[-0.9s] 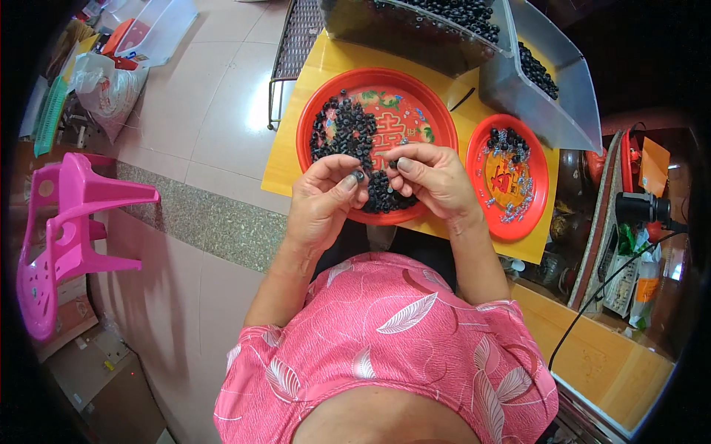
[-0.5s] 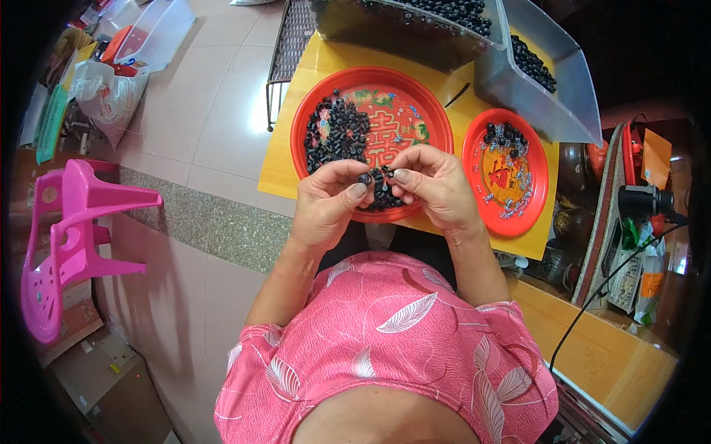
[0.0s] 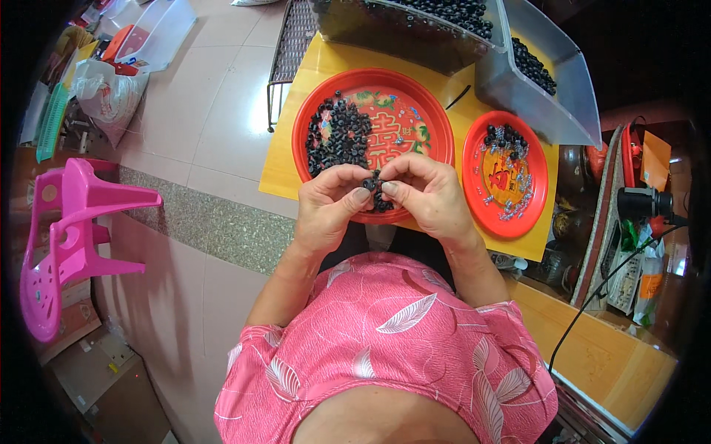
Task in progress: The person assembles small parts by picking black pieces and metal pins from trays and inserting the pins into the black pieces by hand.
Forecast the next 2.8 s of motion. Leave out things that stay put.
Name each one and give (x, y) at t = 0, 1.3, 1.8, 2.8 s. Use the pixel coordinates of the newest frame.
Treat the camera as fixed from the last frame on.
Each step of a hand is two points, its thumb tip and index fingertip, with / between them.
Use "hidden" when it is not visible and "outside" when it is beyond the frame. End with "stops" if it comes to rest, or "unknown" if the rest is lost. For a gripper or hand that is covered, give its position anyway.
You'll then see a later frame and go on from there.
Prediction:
left hand: (367, 193)/(367, 174) (384, 224)/(385, 204) (364, 189)/(362, 175) (395, 177)/(392, 171)
right hand: (385, 187)/(382, 175) (388, 214)/(381, 213) (414, 134)/(409, 123) (404, 166)/(396, 178)

